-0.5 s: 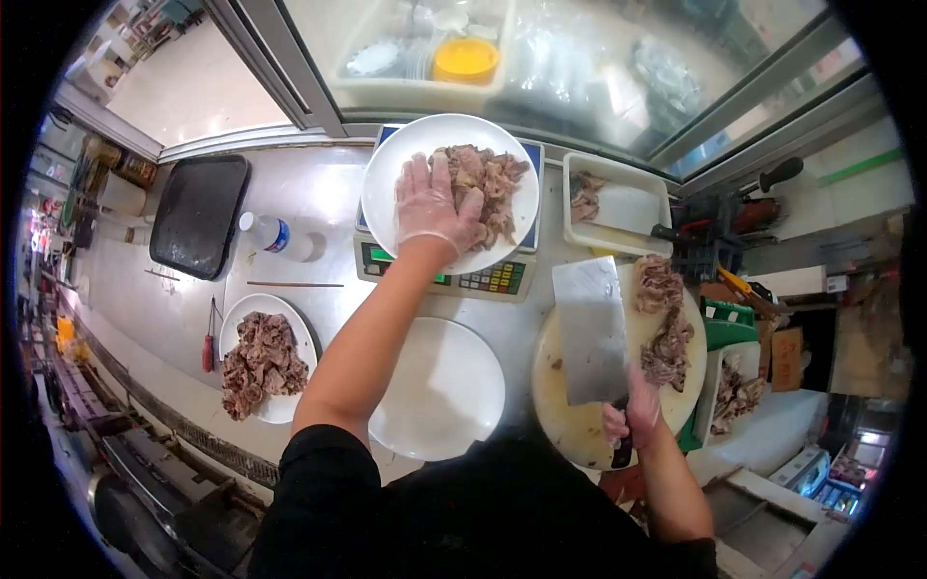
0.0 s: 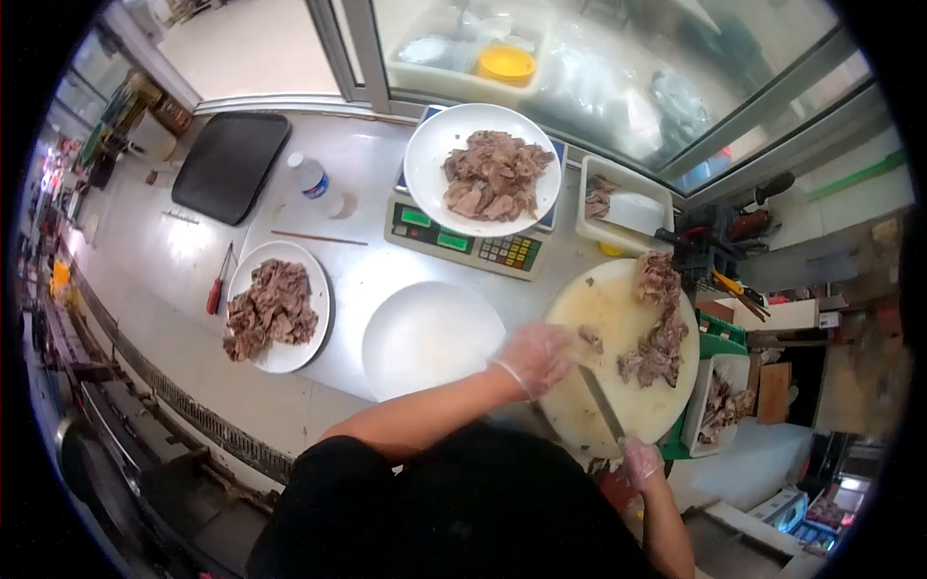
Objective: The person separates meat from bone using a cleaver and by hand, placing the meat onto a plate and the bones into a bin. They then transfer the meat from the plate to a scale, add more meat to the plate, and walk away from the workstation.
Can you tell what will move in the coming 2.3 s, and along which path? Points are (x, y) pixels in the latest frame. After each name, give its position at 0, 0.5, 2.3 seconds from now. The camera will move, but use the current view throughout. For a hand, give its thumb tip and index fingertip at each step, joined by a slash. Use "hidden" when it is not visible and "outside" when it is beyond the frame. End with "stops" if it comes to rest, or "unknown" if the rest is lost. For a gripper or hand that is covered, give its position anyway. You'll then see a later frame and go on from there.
left hand: (565, 362)/(566, 339) (412, 444)/(404, 430) (118, 397)/(123, 404)
right hand: (618, 450)/(625, 444) (622, 450)/(631, 425) (104, 305)/(107, 297)

